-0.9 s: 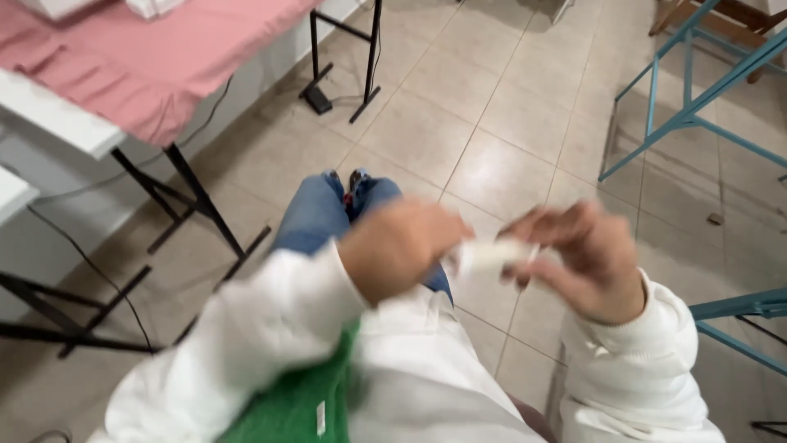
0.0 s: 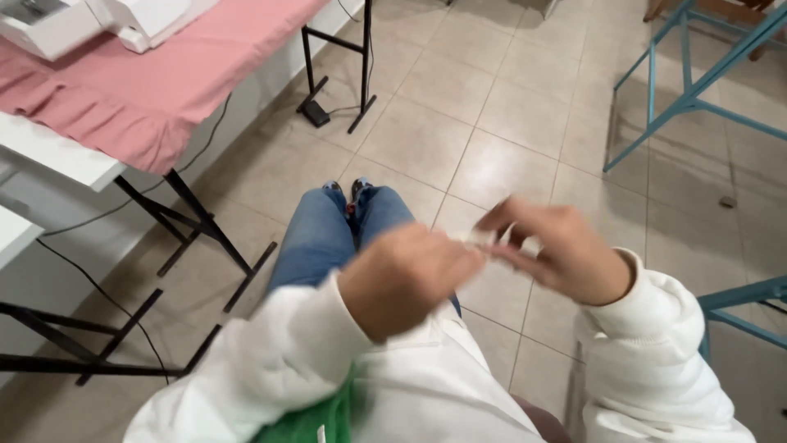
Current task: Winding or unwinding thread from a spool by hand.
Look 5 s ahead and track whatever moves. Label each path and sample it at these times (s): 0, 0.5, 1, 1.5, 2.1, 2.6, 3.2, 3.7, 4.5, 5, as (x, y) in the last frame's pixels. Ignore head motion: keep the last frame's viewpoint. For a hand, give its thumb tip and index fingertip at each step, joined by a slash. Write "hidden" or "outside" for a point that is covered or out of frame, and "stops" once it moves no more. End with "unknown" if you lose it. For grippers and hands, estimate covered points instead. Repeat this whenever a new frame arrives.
white thread spool: (467, 240) (476, 214) (476, 229) (467, 268) (478, 299) (470, 285) (475, 302) (513, 264) (534, 250) (516, 230)
left hand: (468, 268)/(465, 264) (460, 263)/(464, 264) (459, 261)/(468, 259) (458, 251)/(465, 251) (460, 247)/(460, 238) (480, 273)/(477, 259) (478, 269)/(458, 243) (498, 309)/(503, 309) (489, 299)/(489, 301) (484, 283)/(487, 279)
right hand: (498, 236)/(501, 214) (508, 225)/(517, 200) (509, 249)/(516, 218) (496, 256)/(495, 237) (498, 304)/(494, 288) (500, 275)/(501, 257) (493, 300)/(492, 284) (547, 285)/(555, 265) (574, 281)/(593, 272) (554, 258)/(566, 236)

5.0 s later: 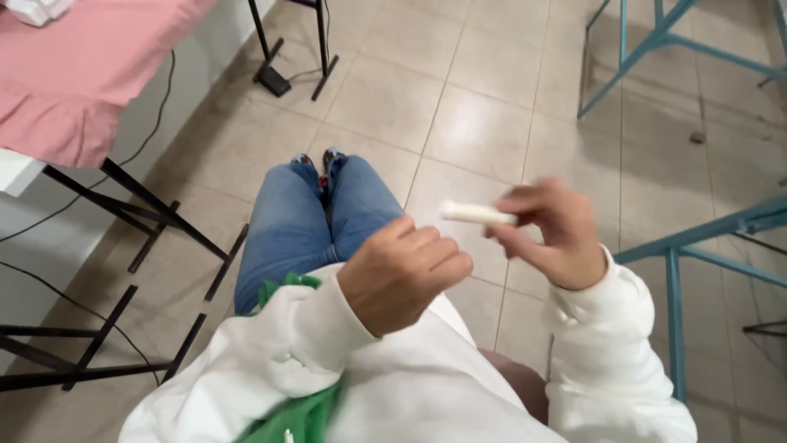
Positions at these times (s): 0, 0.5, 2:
left hand: (447, 274)/(449, 269) (440, 274)/(446, 272) (336, 58)/(314, 5)
right hand: (519, 240)/(529, 216) (519, 245)/(528, 225) (323, 40)/outside

